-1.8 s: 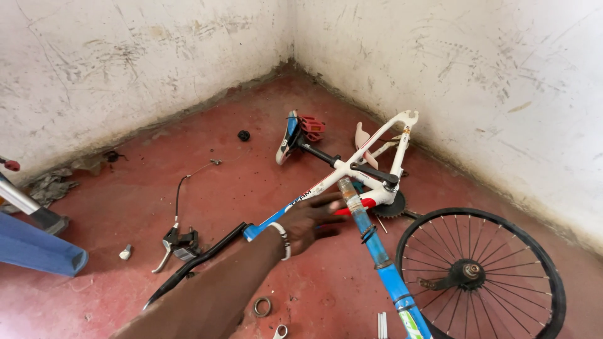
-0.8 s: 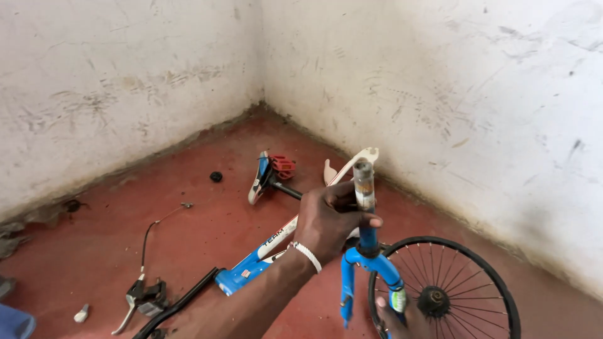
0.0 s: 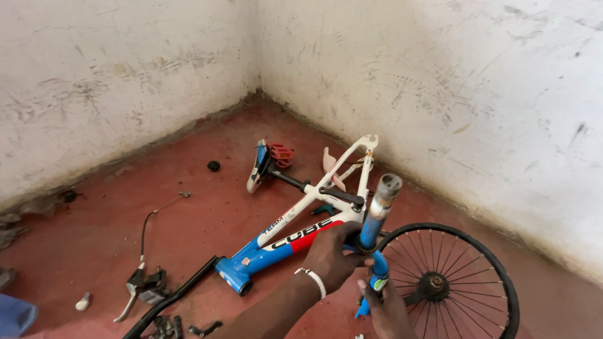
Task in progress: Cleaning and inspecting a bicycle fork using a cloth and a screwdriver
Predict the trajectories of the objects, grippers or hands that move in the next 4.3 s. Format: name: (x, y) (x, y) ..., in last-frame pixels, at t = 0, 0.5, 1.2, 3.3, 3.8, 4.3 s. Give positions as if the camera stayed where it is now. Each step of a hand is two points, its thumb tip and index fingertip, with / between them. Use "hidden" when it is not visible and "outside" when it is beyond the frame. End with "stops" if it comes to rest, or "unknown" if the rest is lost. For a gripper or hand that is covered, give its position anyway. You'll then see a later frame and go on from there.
blue bicycle fork: (369, 250) (347, 263) (321, 316) hidden hidden hidden
left hand: (373, 263)/(369, 234) (357, 269)/(354, 258) (330, 315)/(322, 311) unknown
right hand: (359, 276)/(365, 279) (350, 310)/(352, 323) unknown

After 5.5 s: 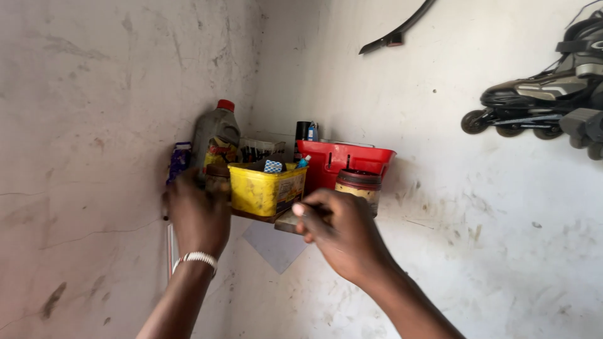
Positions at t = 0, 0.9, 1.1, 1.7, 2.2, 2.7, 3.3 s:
small jar with brown lid: (216, 181) (198, 225) outside outside hidden hidden hidden
left hand: (220, 192)/(200, 175) (229, 233)/(194, 196) (294, 338)/(252, 284) outside unknown
right hand: (298, 210)/(297, 216) (258, 216)/(258, 215) (288, 308)/(300, 297) outside unknown

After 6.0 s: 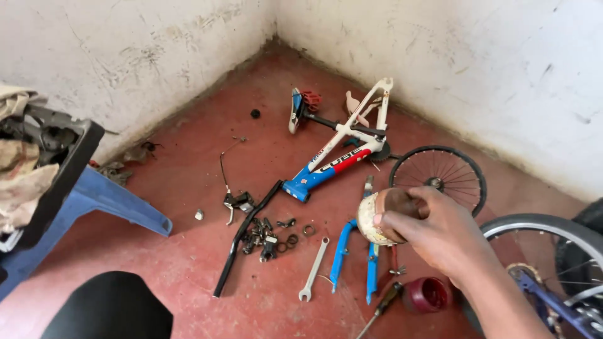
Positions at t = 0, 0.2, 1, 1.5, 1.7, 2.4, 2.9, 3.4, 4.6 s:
small jar with brown lid: (386, 217) (386, 233) (307, 259) (316, 248) (312, 256) (218, 256) (212, 253) stops
right hand: (380, 216)/(399, 194) (380, 240)/(393, 210) (298, 257)/(322, 227) (302, 265)/(325, 224) (308, 276)/(316, 239) unknown

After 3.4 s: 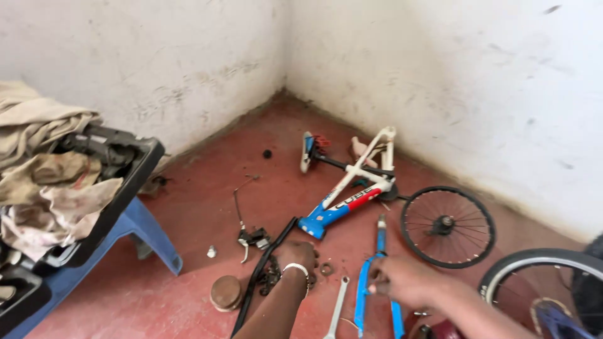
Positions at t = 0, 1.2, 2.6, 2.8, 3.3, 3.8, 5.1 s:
small white cloth: (61, 215) (61, 215) (68, 163) (103, 151) (241, 117) (358, 196) (399, 312)
stained beige rag with red stripe: (52, 175) (52, 175) outside (107, 134) (97, 161) (76, 172) (76, 172)
left hand: (308, 245)/(316, 249) (358, 273)/(349, 257) (22, 104)/(43, 117) (65, 115)/(77, 112) outside (358, 157)/(363, 174) (361, 305)/(351, 306)
right hand: (369, 290)/(371, 282) (461, 269)/(450, 260) (57, 108)/(50, 103) (105, 86)/(103, 76) (262, 62)/(265, 75) (378, 150)/(355, 164) (391, 307)/(395, 307)

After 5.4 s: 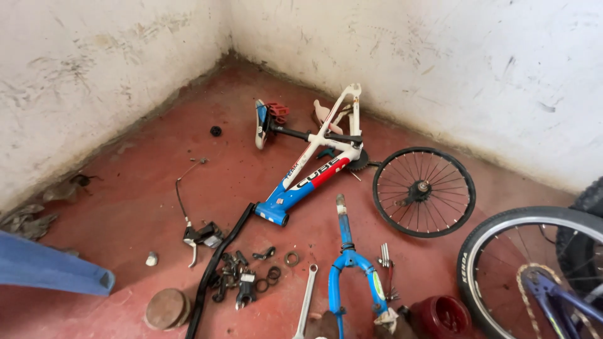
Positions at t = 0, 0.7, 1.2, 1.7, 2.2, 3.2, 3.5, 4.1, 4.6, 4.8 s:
blue bicycle fork: (350, 258) (340, 288) (331, 291) (333, 276) (331, 174) (348, 131) (353, 136) (351, 154) (333, 147) (318, 153)
small white cloth: (386, 319) (423, 316) (400, 300) (424, 298) (493, 308) (435, 173) (400, 179) (403, 208) (413, 192) (408, 192)
left hand: (334, 295)/(333, 307) (356, 328)/outside (355, 326)/outside (362, 304)/(362, 321) (304, 177)/(325, 203) (306, 108)/(316, 147) (318, 121)/(327, 153) (317, 140)/(320, 165) (326, 88)/(350, 128) (312, 109)/(299, 183)
right hand: (378, 314)/(381, 315) (404, 312)/(407, 309) (365, 298)/(381, 275) (389, 285)/(413, 282) (454, 286)/(446, 271) (446, 106)/(456, 152) (344, 188)/(358, 190) (375, 207)/(367, 204) (418, 153)/(399, 140) (493, 105)/(366, 136)

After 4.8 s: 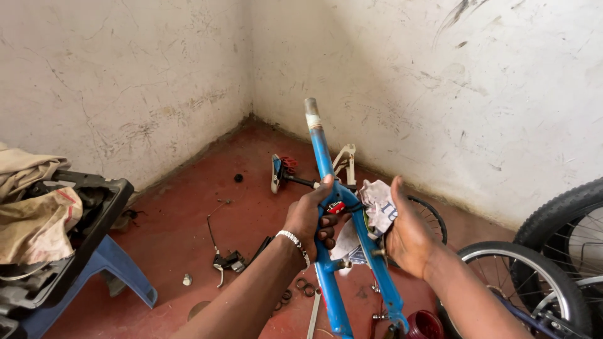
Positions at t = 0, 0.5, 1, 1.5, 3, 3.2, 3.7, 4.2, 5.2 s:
blue bicycle fork: (333, 193) (333, 279) (342, 335) (336, 313) hidden hidden hidden hidden (339, 328)
small white cloth: (373, 212) (353, 305) outside outside hidden hidden hidden hidden outside
metal slip-joint pliers: hidden hidden hidden hidden outside outside outside outside (375, 317)
left hand: (331, 175)/(325, 206) (328, 283)/(322, 281) outside/(338, 338) (352, 305)/(351, 307) outside outside outside outside outside
right hand: (398, 176)/(355, 186) (349, 289)/(354, 299) outside (359, 302)/(355, 324) outside outside outside (54, 191)/(58, 191) (370, 326)/(367, 318)

